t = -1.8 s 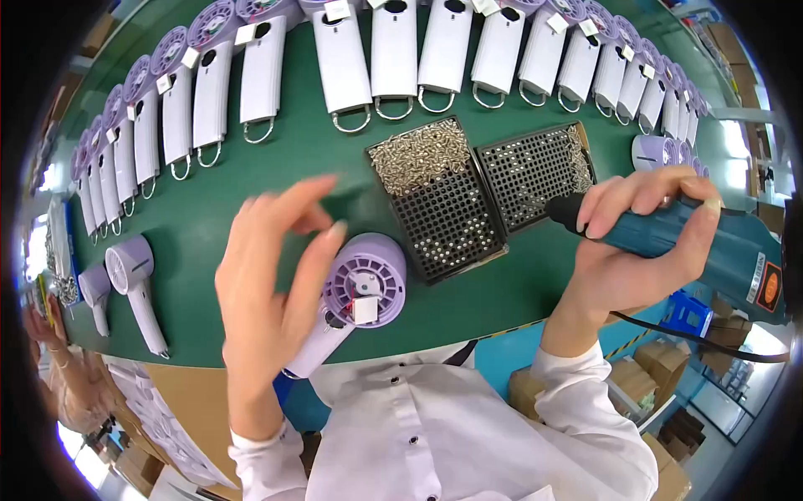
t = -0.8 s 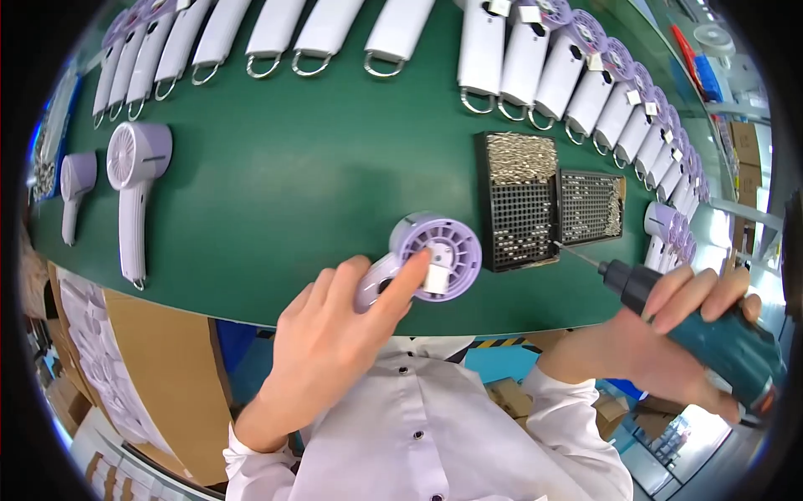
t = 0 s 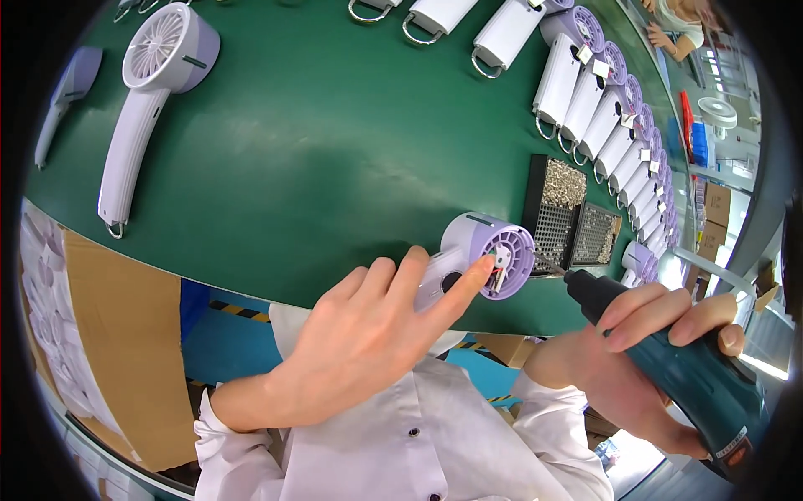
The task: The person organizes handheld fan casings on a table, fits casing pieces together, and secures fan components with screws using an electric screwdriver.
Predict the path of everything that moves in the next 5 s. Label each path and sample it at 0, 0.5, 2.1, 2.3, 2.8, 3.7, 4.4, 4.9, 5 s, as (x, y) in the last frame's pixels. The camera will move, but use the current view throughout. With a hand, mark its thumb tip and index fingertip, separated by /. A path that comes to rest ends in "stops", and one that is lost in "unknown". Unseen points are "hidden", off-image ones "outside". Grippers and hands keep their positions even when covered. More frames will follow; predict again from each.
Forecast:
teal electric screwdriver: (671, 361) (657, 339) (585, 431) (586, 426) (588, 381) (507, 260) (461, 288) stops
lilac handheld fan: (467, 263) (467, 263) (628, 279) (608, 258) (617, 276) stops
left hand: (408, 306)/(477, 261) (409, 312)/(478, 264) (613, 299)/(629, 280) (601, 283)/(617, 255) (613, 281)/(636, 256) (39, 261)/(45, 251) unknown
right hand: (671, 480)/(732, 331) (685, 376)/(686, 300) (593, 418)/(596, 412) (592, 411)/(593, 405) (619, 390)/(609, 383) (480, 262)/(441, 231) (446, 346)/(445, 321) (468, 340)/(504, 290) (478, 313)/(535, 260)

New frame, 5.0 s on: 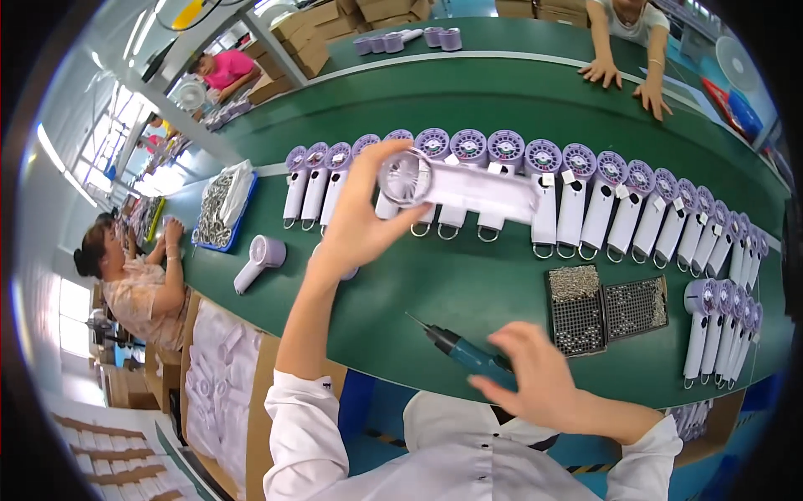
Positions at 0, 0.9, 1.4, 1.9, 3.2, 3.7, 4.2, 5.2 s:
lilac fan casing half with grille: (454, 188) (487, 217) (497, 216) (498, 211) (560, 139) (555, 143) (573, 143) (553, 138)
pair of lilac handheld fans: (305, 183) (302, 184) (304, 180) (305, 176) (404, 81) (488, 62) stops
pair of lilac handheld fans: (348, 175) (348, 175) (348, 175) (348, 175) (348, 175) (348, 179) (344, 153) (439, 57)
left hand: (424, 207)/(409, 147) (308, 199)/(282, 188) (323, 214)/(300, 198) (327, 202)/(304, 192) (408, 118)/(387, 101) (363, 198)/(339, 183) (359, 179)/(335, 167) (393, 167)/(365, 158)
right hand: (489, 375)/(507, 336) (493, 280)/(507, 227) (502, 282)/(520, 223) (504, 275)/(521, 220) (566, 189)/(579, 150) (563, 200)/(574, 164) (576, 194)/(587, 162) (561, 187)/(569, 161)

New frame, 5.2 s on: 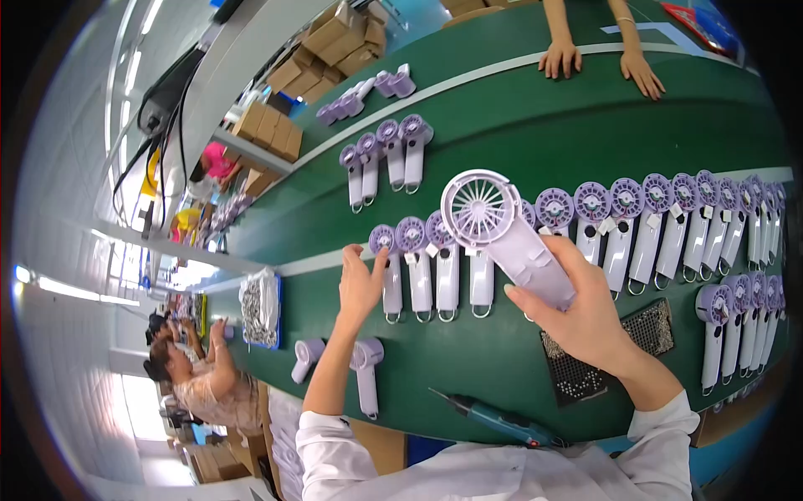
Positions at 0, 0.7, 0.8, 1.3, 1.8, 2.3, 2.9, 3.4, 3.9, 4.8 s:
lilac fan casing half with grille: (504, 235) (536, 225) (545, 216) (556, 199) (557, 208) (573, 206) (566, 203) (578, 210) (605, 185) (650, 162)
pair of lilac handheld fans: (403, 267) (396, 252) (383, 246) (321, 182) (350, 175) stops
pair of lilac handheld fans: (462, 266) (462, 266) (462, 266) (462, 266) (462, 266) (466, 240) (361, 202) (324, 191) (351, 185) (351, 185)
pair of lilac handheld fans: (537, 263) (537, 263) (537, 263) (537, 263) (537, 263) (537, 263) (537, 263) (537, 263) (537, 263) (521, 187)
left hand: (387, 253)/(361, 247) (417, 282)/(390, 257) (402, 278)/(373, 249) (340, 196)/(319, 196) (375, 204)/(359, 190) (495, 281)/(465, 257) (389, 228)/(364, 217) (347, 198)/(326, 200) (504, 272)/(499, 245) (537, 223)/(514, 201)
right hand: (516, 296)/(527, 252) (532, 282)/(552, 243) (539, 272)/(560, 237) (548, 254)/(571, 219) (549, 265)/(569, 232) (555, 272)/(577, 239) (557, 262)/(578, 233) (563, 266)/(583, 231) (590, 240)/(609, 217) (632, 227)/(647, 201)

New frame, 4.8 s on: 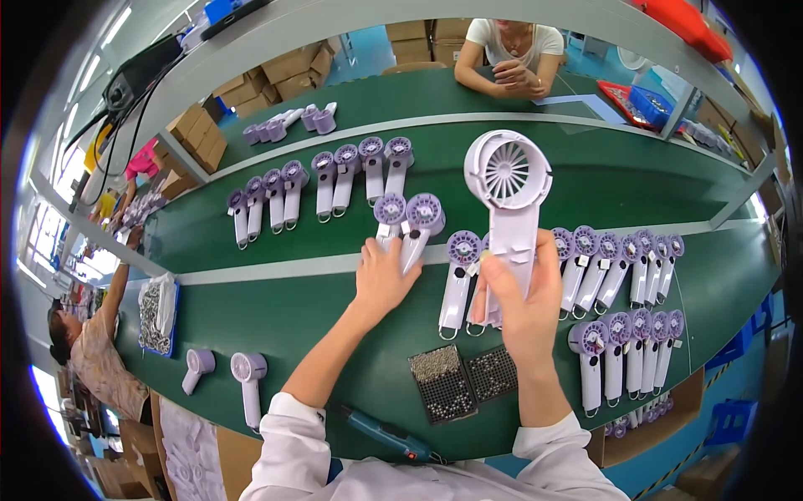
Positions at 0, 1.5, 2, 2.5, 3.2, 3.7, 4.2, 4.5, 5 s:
lilac fan casing half with grille: (511, 210) (506, 211) (491, 210) (478, 225) (440, 238) (426, 258) (394, 280) (363, 283) (287, 307)
pair of lilac handheld fans: (405, 228) (353, 110) stops
pair of lilac handheld fans: (470, 282) (468, 250) (365, 239) (241, 210) (252, 209) stops
left hand: (419, 263)/(400, 242) (482, 294)/(468, 274) (377, 282)/(356, 243) (261, 227)/(240, 221) (286, 217)/(276, 202) (368, 223)/(381, 178) (358, 249)/(368, 216) (324, 245)/(337, 223) (272, 272)/(278, 250)
right hand: (486, 260)/(507, 242) (487, 258)/(504, 242) (464, 258)/(490, 241) (458, 265)/(478, 247) (422, 285)/(445, 261) (410, 308)/(435, 278) (390, 335)/(412, 302) (474, 271)/(479, 256) (519, 286)/(551, 269)

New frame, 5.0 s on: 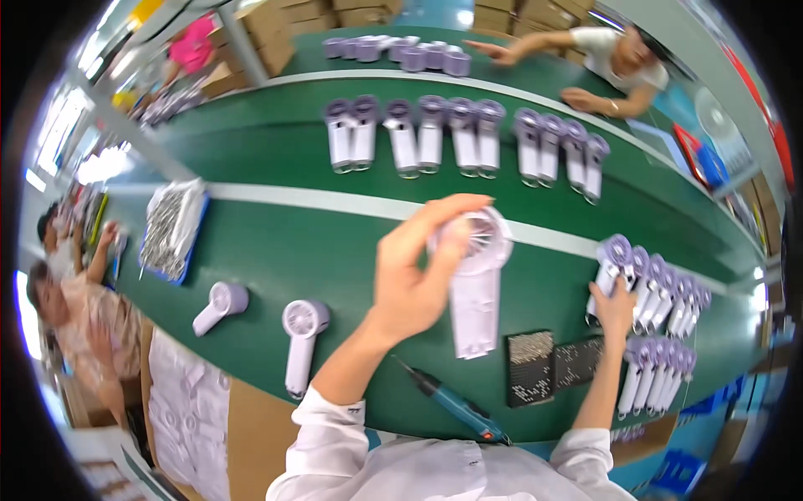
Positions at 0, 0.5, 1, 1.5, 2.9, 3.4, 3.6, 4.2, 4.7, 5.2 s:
lilac fan casing half with grille: (474, 276) (431, 241) (386, 247) (360, 255) (405, 260) (399, 268) (397, 272) (415, 285) (426, 306) (394, 284)
pair of lilac handheld fans: (615, 273) (375, 162) (304, 131) (365, 130) stops
pair of lilac handheld fans: (650, 292) (650, 292) (650, 292) (650, 292) (629, 181) (658, 210) stops
pair of lilac handheld fans: (654, 374) (654, 374) (654, 374) (654, 374) (654, 374) (654, 374) (655, 364) (684, 344) (356, 163) (329, 124)
left hand: (462, 227)/(475, 200) (408, 185)/(423, 155) (399, 204)/(405, 172) (347, 189)/(354, 171) (405, 211)/(411, 192) (395, 198)/(404, 183) (397, 203)/(406, 187) (438, 235)/(449, 212) (465, 259)/(477, 228) (426, 241)/(433, 207)
right hand: (594, 287)/(620, 280) (401, 227)/(393, 198) (290, 162)/(312, 138) (344, 184)/(356, 166) (603, 186)/(620, 187) (656, 360)/(671, 362) (637, 381)/(653, 377) (664, 369)/(679, 362) (381, 201)/(396, 171) (319, 148)/(344, 140)

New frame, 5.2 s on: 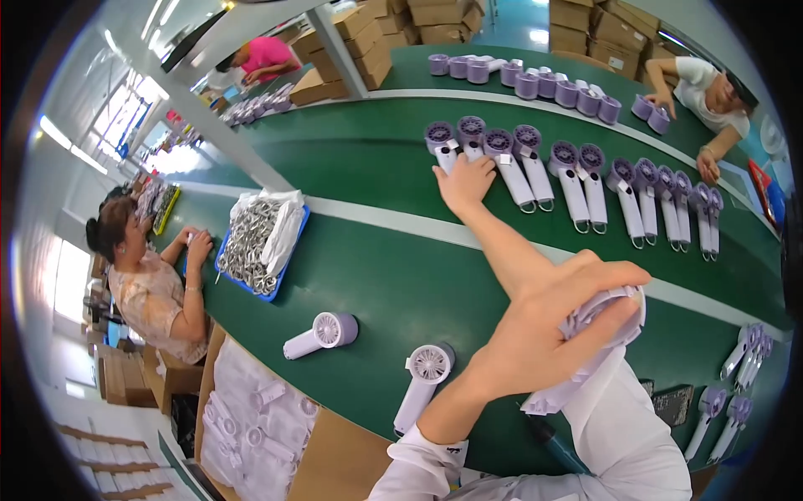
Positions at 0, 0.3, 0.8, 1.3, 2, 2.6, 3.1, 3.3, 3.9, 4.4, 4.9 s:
lilac fan casing half with grille: (587, 351) (561, 344) (552, 337) (574, 346) (616, 353) (610, 355) (531, 342) (474, 323) (471, 311) (464, 312) (526, 335)
lilac handheld fan: (704, 420) (704, 420) (713, 409) (722, 419) (716, 418) (738, 371) (532, 226) (434, 182) (455, 150) (579, 191) (579, 191)
pair of lilac handheld fans: (455, 144) (509, 169) stops
lilac handheld fan: (729, 426) (729, 426) (729, 426) (733, 420) (728, 416) (756, 365) (549, 195) (460, 163) (484, 141) (596, 184) (596, 184)
left hand: (621, 309)/(637, 277) (562, 291)/(554, 256) (559, 261)/(560, 230) (593, 278)/(594, 253) (647, 310)/(652, 288) (642, 310)/(652, 288) (498, 278)/(518, 267) (414, 259)/(433, 250) (377, 249)/(439, 230) (387, 209)/(443, 189) (480, 239)/(522, 233)
right hand: (437, 168)/(463, 162) (461, 213)/(472, 190) (722, 396)/(731, 398) (703, 431)/(719, 429) (709, 426)/(719, 421) (725, 388)/(739, 380) (531, 265)/(544, 223) (435, 213)/(451, 189) (449, 179)/(471, 160) (748, 332)/(755, 333) (729, 347)/(738, 351)

